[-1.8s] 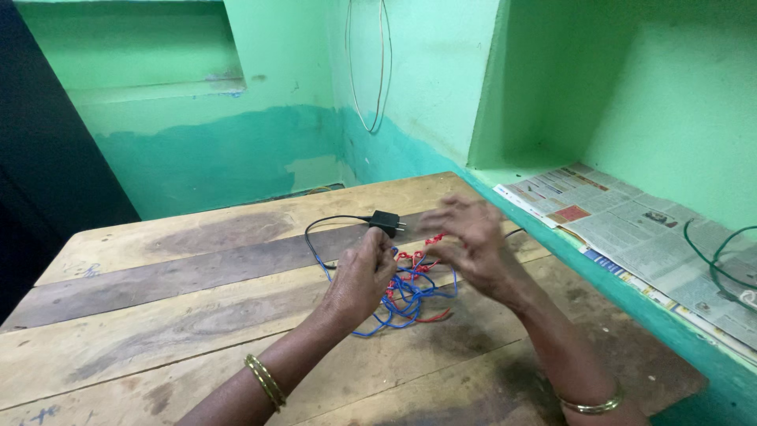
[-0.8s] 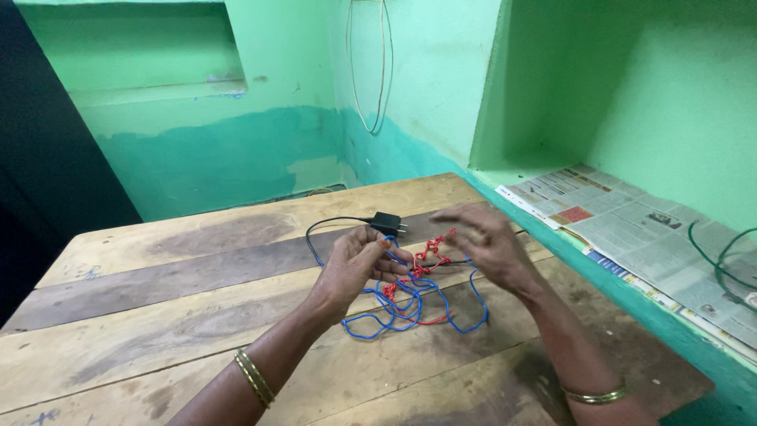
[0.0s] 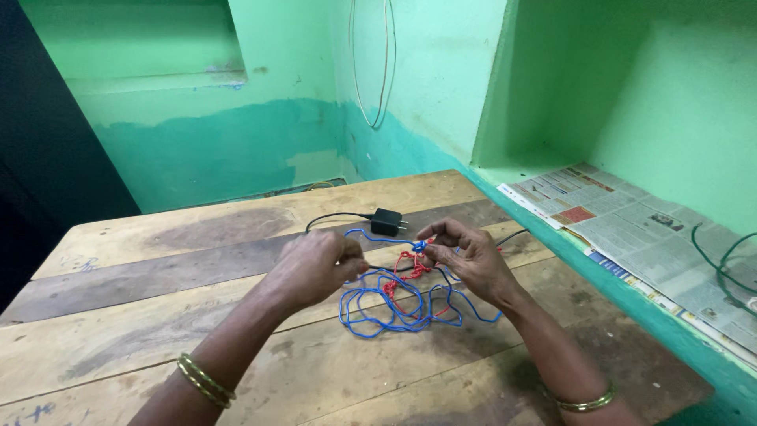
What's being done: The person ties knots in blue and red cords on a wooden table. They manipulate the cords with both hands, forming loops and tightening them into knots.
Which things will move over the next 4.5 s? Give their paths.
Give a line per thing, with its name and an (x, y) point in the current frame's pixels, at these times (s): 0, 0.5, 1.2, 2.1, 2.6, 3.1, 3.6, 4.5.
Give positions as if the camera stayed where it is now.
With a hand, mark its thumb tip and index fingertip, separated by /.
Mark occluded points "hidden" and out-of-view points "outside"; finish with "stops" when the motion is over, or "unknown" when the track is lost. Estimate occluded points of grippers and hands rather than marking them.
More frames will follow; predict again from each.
blue cord: (396, 293) (408, 295) (413, 298) (408, 300) (403, 308) (405, 300) (404, 308) (407, 299)
left hand: (360, 264)/(350, 267) (394, 256)/(399, 251) (403, 252)/(405, 263) (398, 255)/(396, 258) (403, 259)/(400, 248) (401, 265)/(401, 251) (403, 277)/(405, 265) (406, 254)/(401, 249)
right hand: (429, 248)/(423, 239) (419, 260)/(416, 242) (413, 265)/(415, 249) (418, 260)/(411, 250) (414, 267)/(412, 257) (420, 257)/(413, 252) (420, 275)/(417, 264) (413, 270)/(413, 244)

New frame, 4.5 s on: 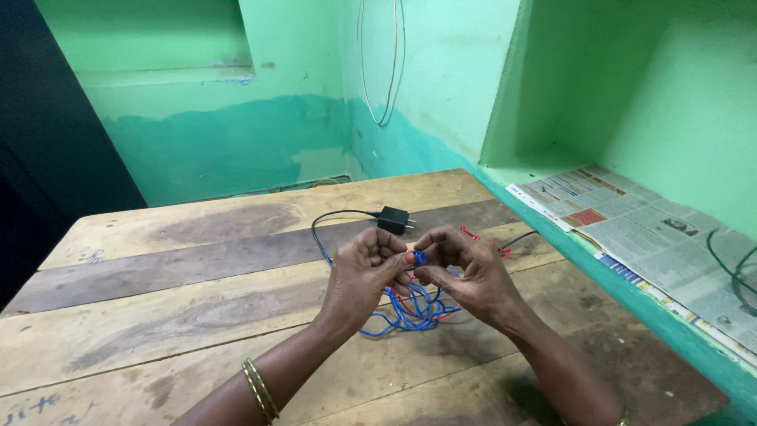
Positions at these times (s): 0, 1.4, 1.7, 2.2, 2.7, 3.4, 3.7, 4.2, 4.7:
blue cord: (412, 303) (411, 304) (411, 301) (411, 298) (415, 296) (419, 296) (417, 308) (426, 290) (412, 301)
left hand: (411, 257)/(406, 252) (409, 259)/(407, 259) (411, 260)/(407, 253) (402, 250)/(408, 252) (406, 254)/(409, 254) (408, 247)/(414, 250) (420, 264)/(414, 264) (409, 263)/(414, 269) (409, 259)/(405, 255)
right hand: (418, 273)/(419, 247) (421, 265)/(430, 252) (421, 263)/(424, 254) (424, 253)/(421, 251) (435, 244)/(433, 249) (450, 242)/(445, 254) (428, 280)/(430, 285) (462, 229)/(459, 222) (421, 269)/(419, 258)

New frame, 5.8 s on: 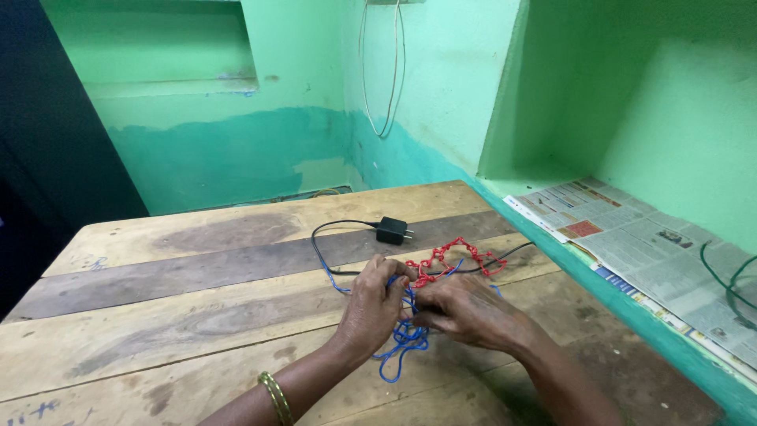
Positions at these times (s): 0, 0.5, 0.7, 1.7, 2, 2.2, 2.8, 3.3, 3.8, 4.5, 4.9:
blue cord: (406, 331) (412, 291) (404, 293) (394, 307) (402, 317) (400, 322) (410, 317) (417, 318) (415, 317) (407, 326) (414, 312)
left hand: (404, 281)/(409, 279) (371, 286)/(377, 282) (353, 284)/(356, 286) (348, 288)/(357, 298) (346, 274)/(376, 295) (370, 287)/(402, 303) (369, 283)/(365, 295) (397, 294)/(402, 296) (409, 283)/(409, 282) (399, 283)/(395, 286) (392, 282)/(404, 279)
right hand: (416, 322)/(423, 313) (564, 196)/(556, 201) (577, 190)/(567, 194) (563, 188)/(554, 192) (508, 213)/(516, 191) (408, 287)/(397, 264) (429, 282)/(421, 276) (420, 286)/(414, 271) (423, 280)/(425, 269) (407, 293)/(412, 285) (425, 262)/(423, 263)

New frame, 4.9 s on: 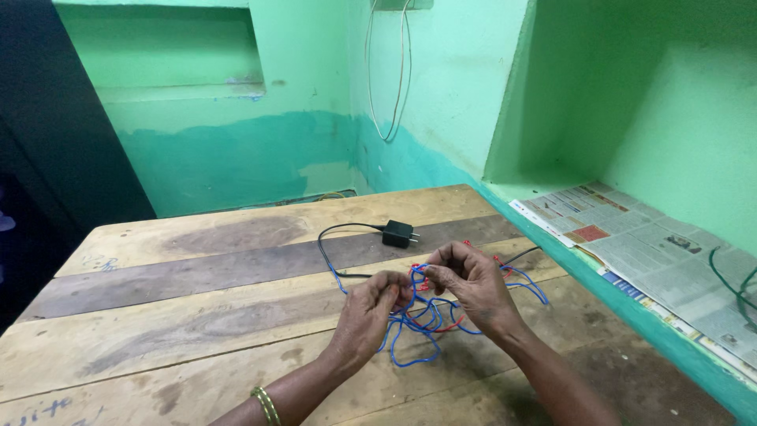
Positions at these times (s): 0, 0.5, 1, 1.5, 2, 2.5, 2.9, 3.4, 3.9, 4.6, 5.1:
blue cord: (420, 316) (421, 319) (420, 315) (423, 322) (423, 326) (411, 329) (424, 313) (424, 324) (437, 312) (438, 311) (461, 287)
left hand: (399, 286)/(410, 283) (411, 287)/(412, 281) (405, 292)/(403, 282) (404, 301)/(404, 290) (425, 297)/(422, 280) (402, 277)/(397, 281) (407, 295)/(402, 295) (414, 288)/(406, 288) (428, 343)/(419, 336) (424, 310)/(408, 299) (373, 292)/(366, 282)
right hand: (431, 267)/(430, 267) (422, 267)/(421, 266) (425, 272)/(428, 264) (424, 285)/(417, 289) (461, 256)/(451, 262) (429, 280)/(430, 241) (501, 215)/(497, 220) (445, 269)/(445, 270) (493, 231)/(483, 242) (468, 254)/(460, 261) (678, 188)/(678, 189)

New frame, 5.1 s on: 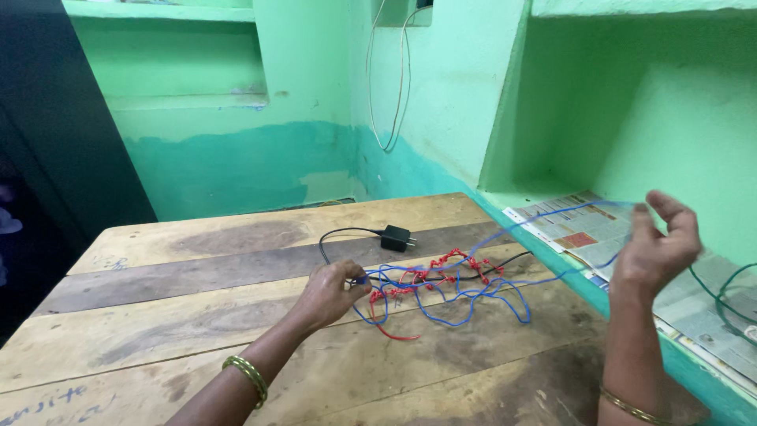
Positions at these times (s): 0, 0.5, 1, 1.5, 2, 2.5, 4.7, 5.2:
blue cord: (455, 284) (451, 294) (482, 301) (405, 300) (420, 308) (325, 261) hidden hidden
left hand: (373, 289)/(366, 280) (384, 282)/(375, 277) (314, 262)/(318, 256) (386, 278)/(398, 256) (401, 285)/(395, 290) (99, 138)/(124, 156) (191, 255)/(155, 231) (410, 295)/(404, 251)
right hand: (653, 193)/(653, 194) (476, 238)/(475, 240) (721, 224)/(706, 224) (408, 283)/(396, 266) (420, 283)/(424, 278) (479, 268)/(475, 264) (468, 271)/(465, 246) (467, 250)/(466, 242)

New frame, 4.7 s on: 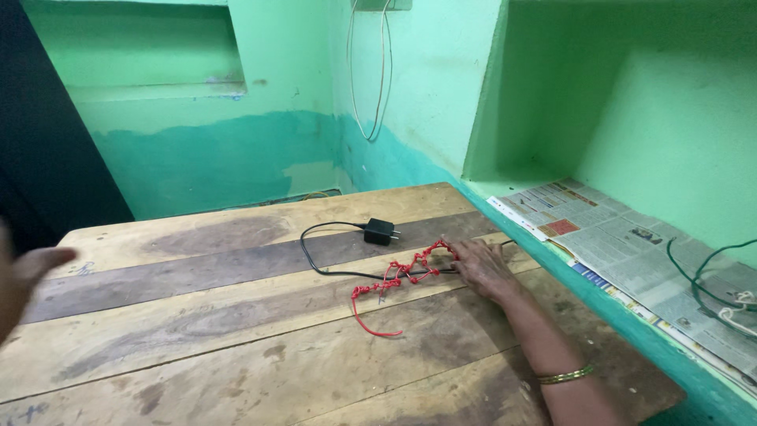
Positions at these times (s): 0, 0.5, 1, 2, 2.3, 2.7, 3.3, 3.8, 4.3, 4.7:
red knotted cord: (419, 260) (416, 256) (438, 238) (394, 299) (397, 293) (398, 287) (403, 294) (403, 291) (399, 300) (397, 309)
left hand: (148, 261)/(107, 236) (392, 292)/(385, 246) (356, 277)/(362, 280) (361, 299)/(363, 291) (356, 295)/(361, 292) (365, 294)/(364, 292) (372, 300)/(371, 303) (367, 302)/(369, 302) (363, 294)/(366, 293) (375, 306)/(376, 308)
right hand: (452, 263)/(448, 237) (449, 242)/(448, 234) (512, 201)/(504, 206) (390, 286)/(391, 284) (390, 287)/(386, 271) (377, 306)/(381, 290) (384, 302)/(378, 293) (391, 295)/(389, 283) (392, 298)/(389, 273) (386, 297)/(389, 285)

